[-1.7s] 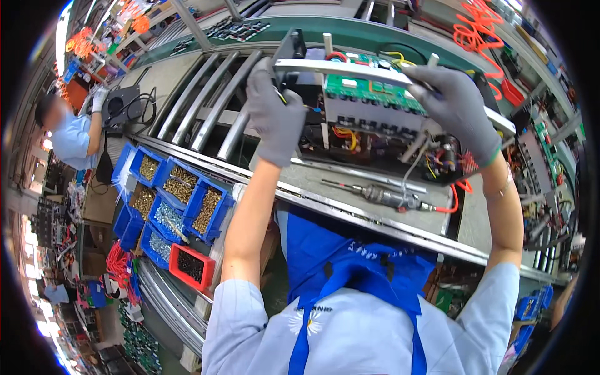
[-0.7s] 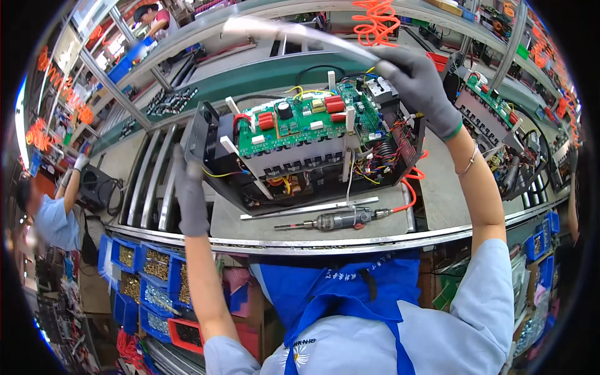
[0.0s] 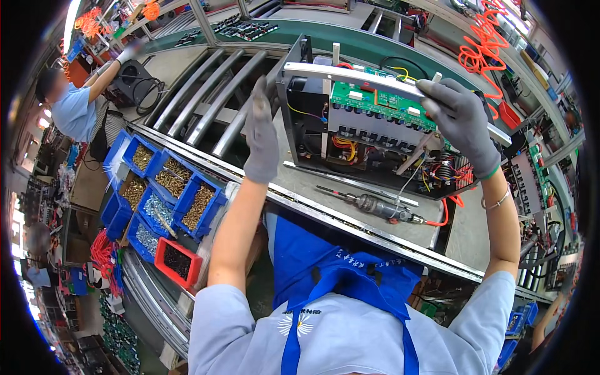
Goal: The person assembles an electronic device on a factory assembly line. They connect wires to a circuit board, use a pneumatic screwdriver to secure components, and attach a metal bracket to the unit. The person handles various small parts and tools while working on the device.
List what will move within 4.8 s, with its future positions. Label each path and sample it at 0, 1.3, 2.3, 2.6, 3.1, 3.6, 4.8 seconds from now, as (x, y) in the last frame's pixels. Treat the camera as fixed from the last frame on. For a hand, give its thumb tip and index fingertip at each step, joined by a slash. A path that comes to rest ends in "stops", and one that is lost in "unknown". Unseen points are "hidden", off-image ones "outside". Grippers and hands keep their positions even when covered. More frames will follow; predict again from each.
long silver metal bracket: (403, 88) (391, 95) (398, 91) stops
yellow-green wire with blue terminal: (302, 112) (292, 108) hidden hidden hidden hidden (325, 123)
handful of brass screws: hidden hidden hidden hidden (164, 173) (290, 235) (279, 244)
left hand: (270, 96)/(269, 77) (307, 114)/(308, 108) (184, 187)/(182, 180) (174, 182)/(178, 176) (167, 168)/(171, 162) (296, 227)/(305, 234) (276, 235)/(284, 223)
right hand: (432, 103)/(426, 85) (402, 107)/(398, 87) (381, 155)/(378, 128) (380, 192)/(376, 169) (347, 195)/(343, 172) (300, 232)/(291, 218) (353, 65)/(360, 44)

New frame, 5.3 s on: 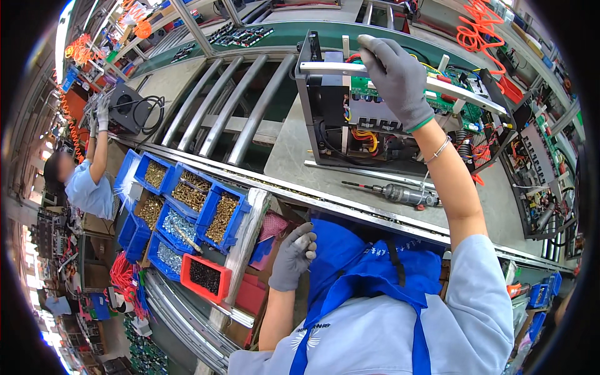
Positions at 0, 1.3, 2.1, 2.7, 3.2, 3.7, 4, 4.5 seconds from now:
long silver metal bracket: (412, 80) (412, 80) (412, 80) (412, 80) (406, 83) (365, 66) (399, 71) (399, 71)
pneumatic screwdriver: (401, 195) (401, 195) (401, 195) (401, 195) (401, 195) (401, 195) (406, 196) (466, 237)
handful of brass screws: (307, 247) (312, 245) (368, 196) hidden hidden hidden hidden hidden
left hand: (303, 238)/(308, 225) (307, 236)/(312, 225) (366, 184)/(367, 176) (463, 89)/(466, 73) (468, 97)/(474, 93) (469, 85)/(479, 66) (403, 206)/(408, 183) (452, 250)/(461, 224)
right hand: (365, 51)/(363, 39) (341, 78)/(338, 55) (394, 189)/(395, 164) (469, 117)/(469, 119) (459, 105)/(459, 111) (468, 121)/(471, 123) (434, 233)/(431, 235) (447, 244)/(446, 230)

